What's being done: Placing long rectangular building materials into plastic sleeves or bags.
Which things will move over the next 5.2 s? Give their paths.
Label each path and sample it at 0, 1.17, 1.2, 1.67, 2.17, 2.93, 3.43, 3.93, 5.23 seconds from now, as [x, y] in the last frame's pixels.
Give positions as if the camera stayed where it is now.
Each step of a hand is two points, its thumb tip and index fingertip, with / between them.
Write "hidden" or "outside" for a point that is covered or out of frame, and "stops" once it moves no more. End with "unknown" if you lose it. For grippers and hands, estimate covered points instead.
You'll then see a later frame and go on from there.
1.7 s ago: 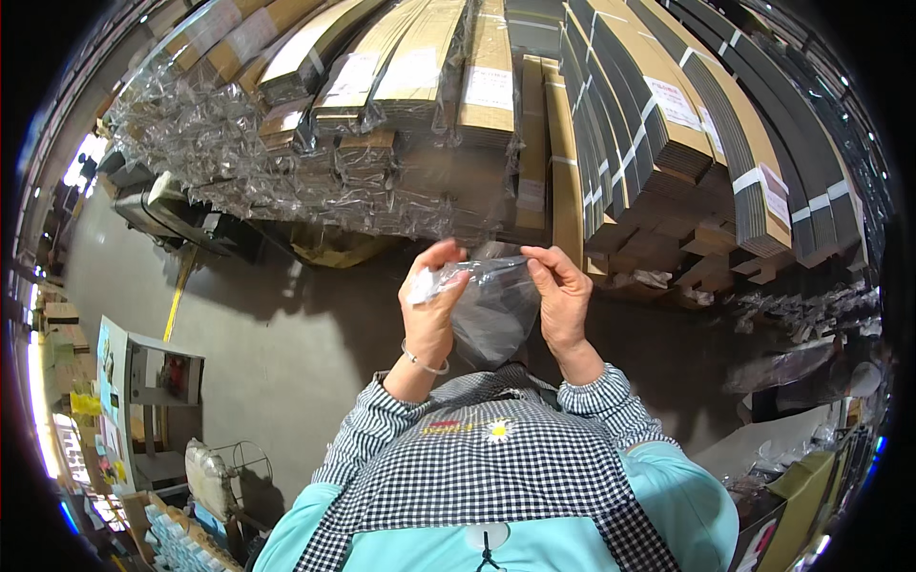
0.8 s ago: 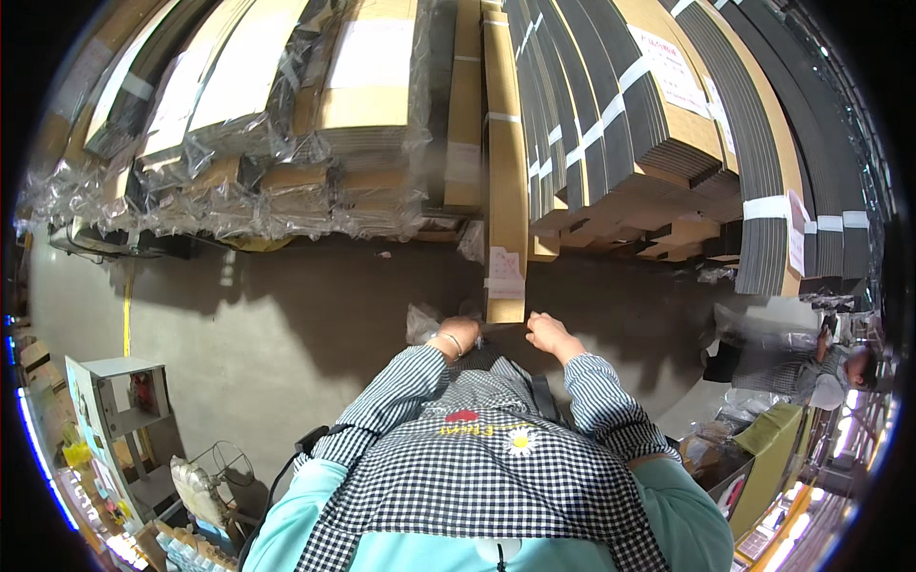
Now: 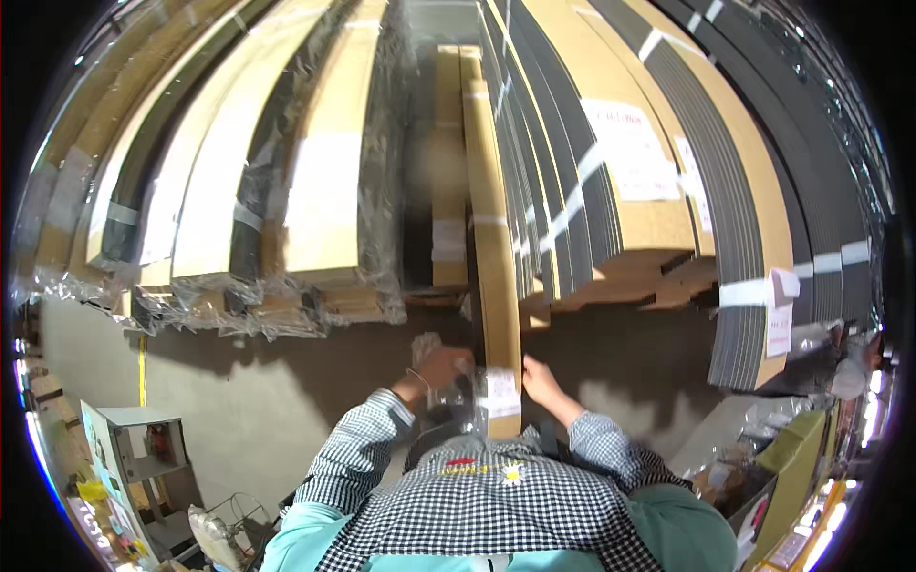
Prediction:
bunch of clear plastic sleeves: [441, 375] [426, 384] [426, 382] [380, 420] [358, 509] [242, 463] [262, 402] [252, 416] [379, 454]
strapped bundle of long tan strips: [491, 236] [467, 181] [466, 212] [440, 433] outside [180, 267] [325, 53] [294, 122] [294, 122]
strapped bundle of long tan strips: [448, 172] [448, 172] [448, 172] [448, 172] [448, 172] [448, 172] [448, 172] [401, 153] [432, 265]
left hand: [464, 368]/[469, 364] [444, 380]/[442, 360] [443, 378]/[442, 357] [419, 403]/[415, 374] [361, 493]/[357, 462] [205, 423]/[203, 400] [255, 373]/[258, 353] [259, 376]/[258, 361] [344, 437]/[338, 428]
right hand: [518, 364]/[517, 361] [497, 369]/[497, 357] [495, 366]/[493, 352] [478, 382]/[474, 374] [460, 445]/[484, 393] outside outside/[391, 2] [454, 244]/[460, 229] [419, 419]/[414, 407]

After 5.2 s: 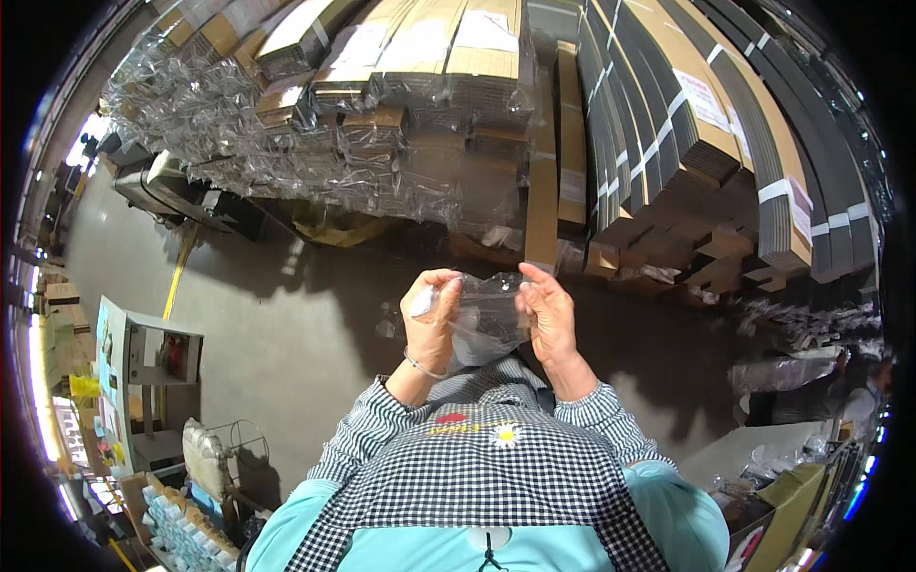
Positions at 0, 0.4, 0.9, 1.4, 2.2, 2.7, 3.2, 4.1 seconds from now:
bunch of clear plastic sleeves: [479, 315] [490, 321] [488, 335] [483, 311] [480, 292] [517, 257] [466, 323] [334, 458]
strapped bundle of long tan strips: [542, 179] [542, 179] [542, 179] [542, 179] [551, 175] [580, 115] [582, 261] [525, 199]
left hand: [459, 281]/[451, 275] [454, 292]/[464, 308] [492, 354]/[497, 354] [508, 315]/[508, 311] [521, 284]/[518, 290] [534, 249]/[537, 238] [510, 319]/[516, 275] [127, 313]/[140, 149]
right hand: [525, 285]/[520, 277] [534, 294]/[532, 318] [548, 361]/[546, 357] [553, 311]/[552, 308] [560, 271]/[552, 273] [593, 242]/[584, 236] [571, 279]/[563, 274] [477, 329]/[484, 298]

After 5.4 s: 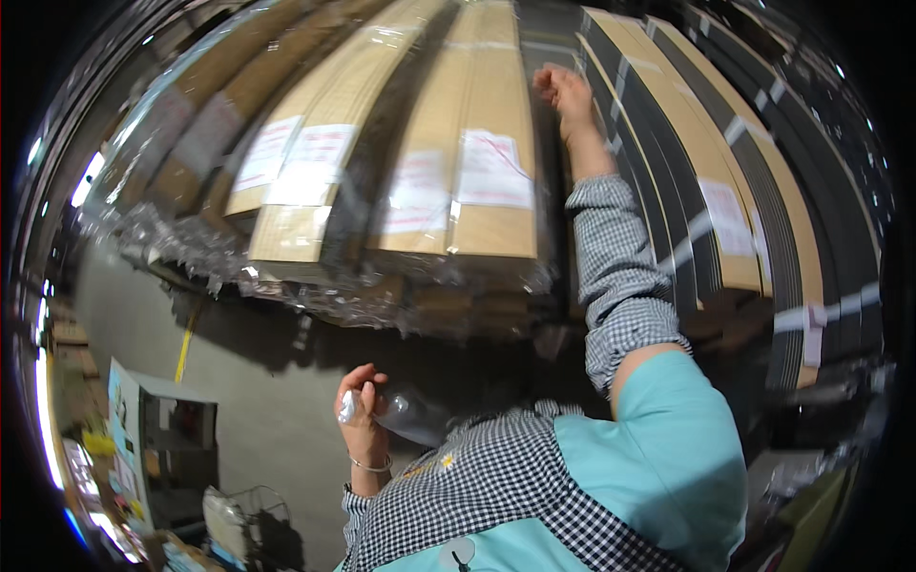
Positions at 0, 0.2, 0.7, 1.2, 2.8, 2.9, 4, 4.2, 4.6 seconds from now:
bunch of clear plastic sleeves: [394, 412] [413, 410] [445, 437] [448, 508] hidden hidden [475, 501] stops
strapped bundle of long tan strips: hidden [574, 209] [582, 225] [595, 311] stops
left hand: [371, 382]/[369, 368] [388, 385]/[388, 374] [424, 419]/[410, 389] [420, 488]/[414, 466] unknown
right hand: [553, 77]/[543, 75] [561, 258]/[573, 251] [558, 325]/[573, 299] [536, 302]/[561, 261] [460, 346]/[476, 328] [461, 342]/[477, 323] [470, 349]/[475, 341] [480, 350]/[484, 345] [476, 355]/[482, 347]

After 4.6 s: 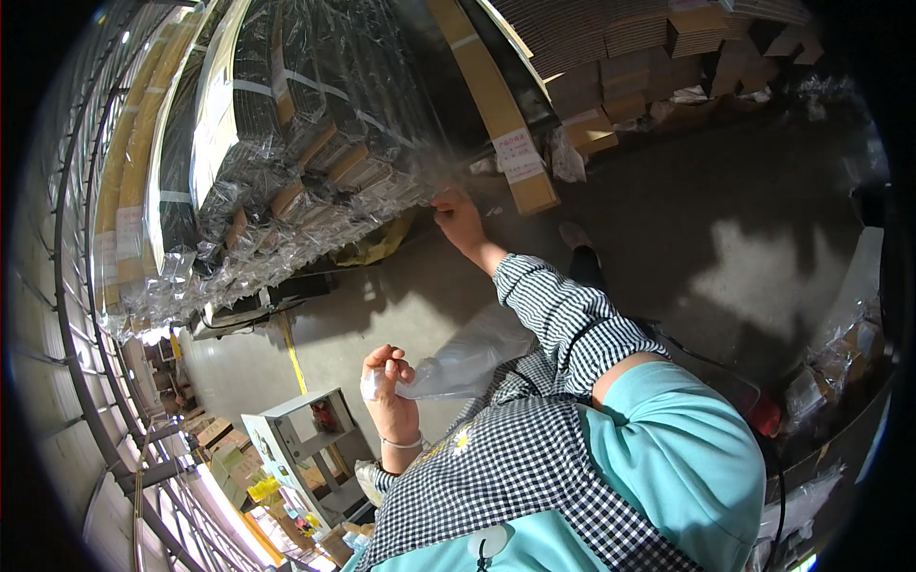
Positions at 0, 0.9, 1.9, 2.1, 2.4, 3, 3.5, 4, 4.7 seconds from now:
bunch of clear plastic sleeves: [451, 368] [388, 390] [395, 384] [401, 376] [400, 367] [393, 386] [507, 325] [507, 256] [494, 230]
strapped bundle of long tan strips: [490, 97] [477, 80] [491, 99] [491, 99] [491, 99] [491, 99] [491, 99] [491, 99] [476, 80]
left hand: [392, 363]/[386, 347] [358, 367]/[352, 341] [344, 361]/[349, 342] [369, 351]/[361, 332] [376, 348]/[367, 339] [360, 366]/[368, 360] [476, 310]/[476, 305] [506, 251]/[512, 247] [505, 201]/[500, 187]
right hand: [435, 215]/[436, 204] [536, 166]/[542, 154] [385, 361]/[367, 361] [392, 344]/[373, 342] [395, 324]/[383, 324] [381, 351]/[395, 354] [540, 286]/[544, 287] [571, 233]/[569, 231] [552, 173]/[557, 170]

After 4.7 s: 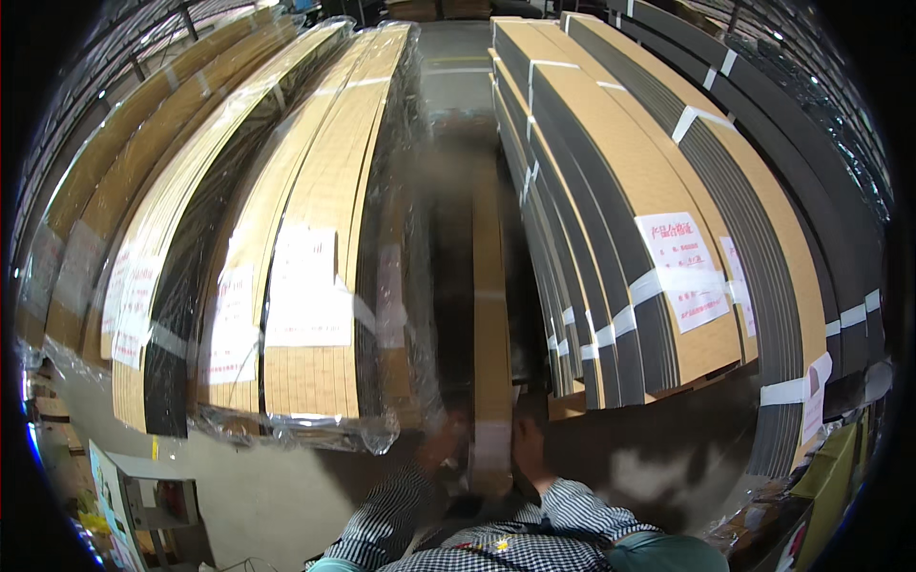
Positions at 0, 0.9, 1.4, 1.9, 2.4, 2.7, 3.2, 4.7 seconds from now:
bunch of clear plastic sleeves: [444, 455] [461, 473] [417, 539] hidden outside outside [263, 527] outside
strapped bundle of long tan strips: [490, 315] [526, 251] [477, 494] outside [442, 294] [289, 283] [257, 188] [238, 219]
left hand: [462, 431]/[462, 417] [484, 453]/[485, 432] [432, 524]/[420, 495] unknown
right hand: [516, 426]/[519, 420] [544, 424]/[537, 411] [507, 478]/[496, 467] [431, 538]/[421, 509] [463, 273]/[457, 185] [341, 20]/[334, 40] [340, 54]/[339, 57] [320, 442]/[375, 396]

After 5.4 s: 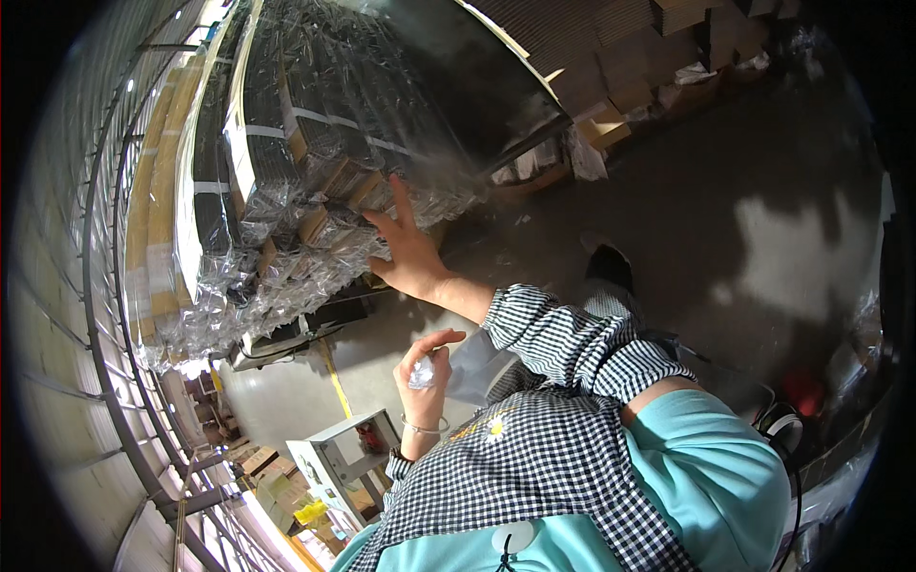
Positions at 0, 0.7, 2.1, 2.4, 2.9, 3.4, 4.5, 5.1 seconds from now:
bunch of clear plastic sleeves: [458, 372] [485, 358] [487, 341] [454, 361] [442, 420] [444, 445] stops
left hand: [443, 345]/[449, 332] [467, 338]/[473, 325] [460, 334]/[463, 319] [438, 349]/[435, 334] [425, 399]/[420, 388] [428, 427]/[421, 420] stops
right hand: [376, 260]/[368, 214] [414, 249]/[412, 226] [487, 230]/[481, 199] [504, 268]/[497, 258] [454, 278]/[444, 271] [458, 328]/[449, 321] [471, 322]/[463, 313] [477, 325]/[469, 318]

